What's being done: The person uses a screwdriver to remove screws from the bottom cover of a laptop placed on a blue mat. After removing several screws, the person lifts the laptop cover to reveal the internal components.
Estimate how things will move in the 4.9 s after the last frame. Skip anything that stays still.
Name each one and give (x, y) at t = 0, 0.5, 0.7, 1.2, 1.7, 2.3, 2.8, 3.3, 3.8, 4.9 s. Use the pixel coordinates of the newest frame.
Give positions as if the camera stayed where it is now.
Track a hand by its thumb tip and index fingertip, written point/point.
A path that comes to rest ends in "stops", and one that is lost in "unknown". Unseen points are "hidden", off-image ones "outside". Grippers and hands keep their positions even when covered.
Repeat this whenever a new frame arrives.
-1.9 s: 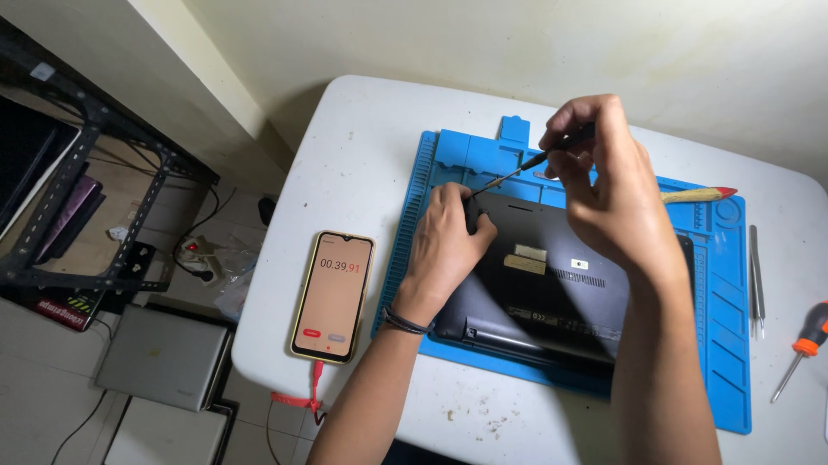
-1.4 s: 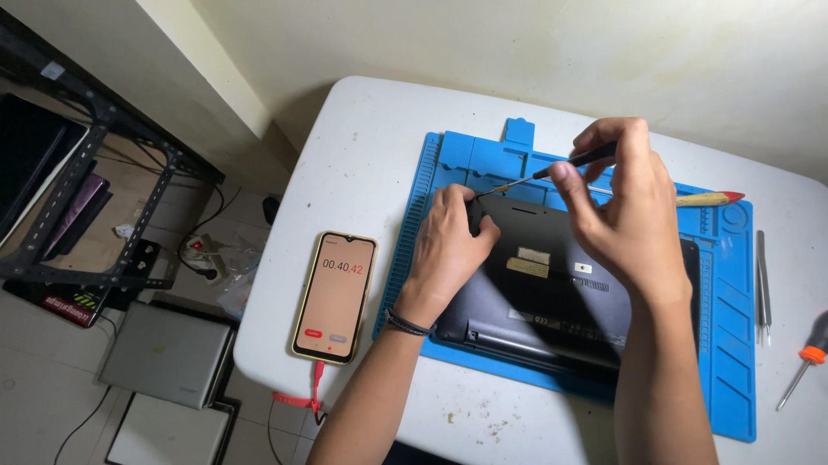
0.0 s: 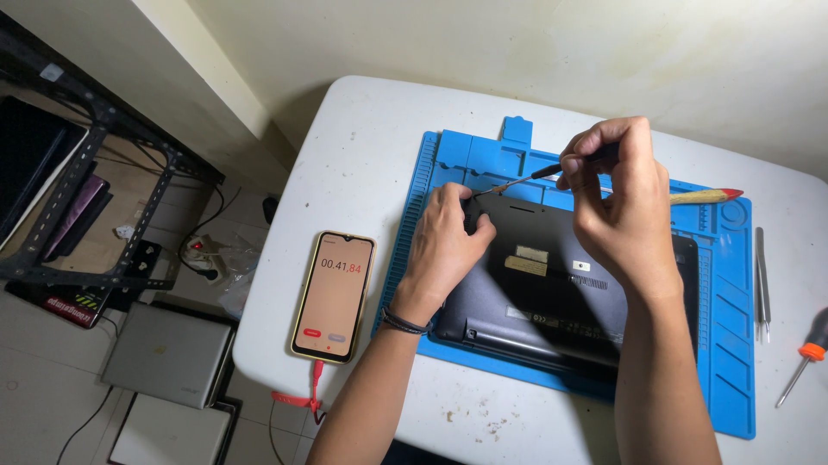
black and blue precision screwdriver: (549, 169) (539, 171) (541, 169) (537, 172) (550, 167) (549, 170) (586, 177) (617, 200) (632, 217) (826, 239)
left hand: (483, 218)/(466, 197) (484, 217)/(467, 197) (483, 218)/(467, 196) (483, 218)/(467, 197) (483, 218)/(467, 197) (484, 218)/(467, 197) (483, 205)/(481, 207) (530, 218)/(531, 216) (554, 242)/(551, 236) (550, 269)/(550, 242)
right hand: (576, 157)/(590, 155) (555, 156)/(578, 152) (549, 159)/(574, 150) (546, 160)/(576, 149) (571, 168)/(586, 149) (571, 170)/(590, 150) (619, 169)/(659, 155) (643, 191)/(683, 178) (657, 207)/(698, 195) outside

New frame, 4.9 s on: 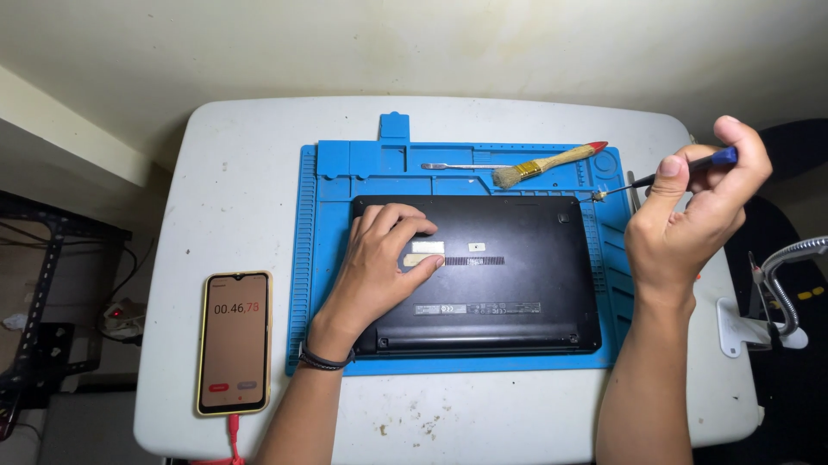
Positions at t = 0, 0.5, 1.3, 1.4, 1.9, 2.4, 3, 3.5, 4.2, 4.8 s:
black and blue precision screwdriver: (649, 180) (647, 177) (645, 164) (648, 162) (635, 164) (642, 170) (634, 178) (638, 179) (663, 176) (643, 185)
right hand: (680, 153)/(722, 126) (678, 151)/(717, 122) (680, 136)/(702, 117) (684, 134)/(702, 118) (651, 138)/(679, 124) (669, 156)/(683, 110) (649, 159)/(681, 140) (649, 156)/(688, 150) (648, 166)/(693, 160) (672, 183)/(684, 163)

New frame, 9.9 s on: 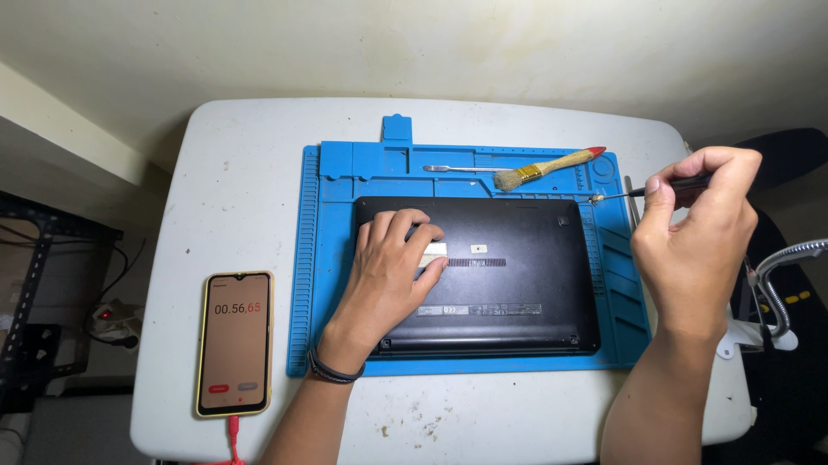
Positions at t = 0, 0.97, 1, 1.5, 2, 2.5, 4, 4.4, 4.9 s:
black and blue precision screwdriver: (642, 191) (646, 183) (644, 182) (635, 175) (637, 182) (633, 182) (633, 182) (649, 182) (572, 206)
right hand: (669, 190)/(688, 173) (672, 181)/(711, 157) (668, 175)/(707, 156) (656, 169)/(692, 116) (658, 186)/(689, 147) (645, 175)/(691, 144) (664, 187)/(688, 129) (678, 189)/(709, 132) (587, 194)/(645, 160)

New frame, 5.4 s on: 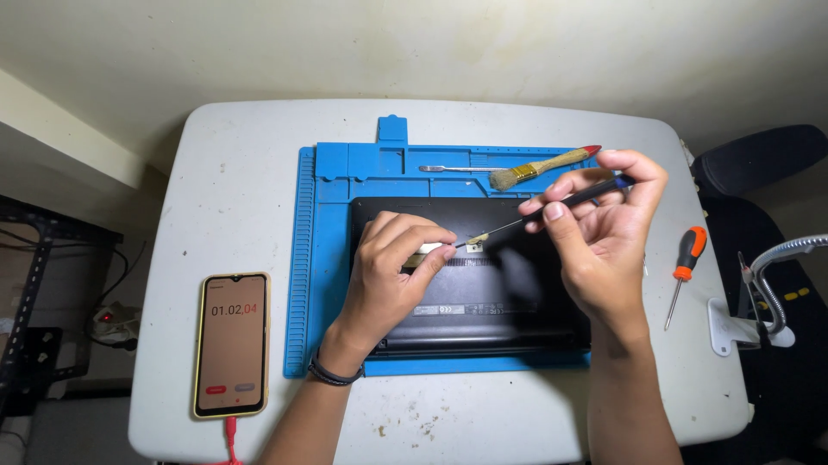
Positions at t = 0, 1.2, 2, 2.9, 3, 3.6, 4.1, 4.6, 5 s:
black and blue precision screwdriver: (542, 214) (578, 228) (655, 274) (555, 223) (582, 226) (572, 225) (568, 207) (549, 231) (387, 345)
left hand: (453, 249)/(451, 242) (474, 280)/(466, 247) (466, 274)/(465, 259) (366, 229)/(349, 223) (365, 231)/(347, 223) (372, 227)/(354, 211) (366, 220)/(357, 203) stops
right hand: (552, 201)/(601, 167) (602, 197)/(659, 164) (674, 239)/(692, 210) (596, 185)/(610, 179) (615, 188)/(628, 184) (603, 184)/(612, 177) (600, 164)/(608, 157) (590, 193)/(610, 174) (408, 344)/(417, 318)

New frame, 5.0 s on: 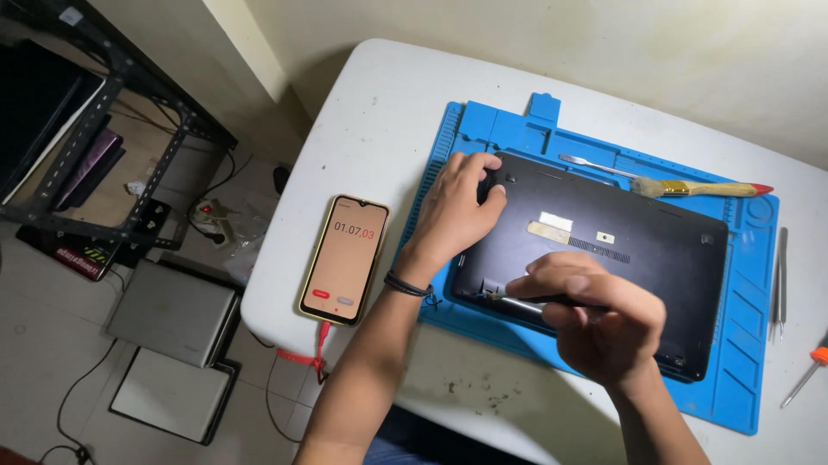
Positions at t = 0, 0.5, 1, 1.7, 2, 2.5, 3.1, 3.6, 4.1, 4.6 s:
black and blue precision screwdriver: (533, 305) (498, 298) (479, 296) (494, 296) (479, 307) (494, 305) (489, 312) (493, 313) (506, 310) (506, 302)
left hand: (498, 189)/(497, 168) (498, 190)/(496, 168) (497, 191)/(496, 167) (495, 190)/(496, 167) (496, 190)/(494, 166) (501, 194)/(514, 182) (504, 197)/(519, 189) stops
right hand: (556, 311)/(573, 290) (522, 323)/(526, 308) (512, 316)/(503, 326) (524, 304)/(509, 304) (518, 309)/(501, 312) (515, 314)/(516, 308) (511, 318)/(509, 318) (522, 316)/(520, 318) (543, 319)/(528, 323) (523, 313)/(521, 311)

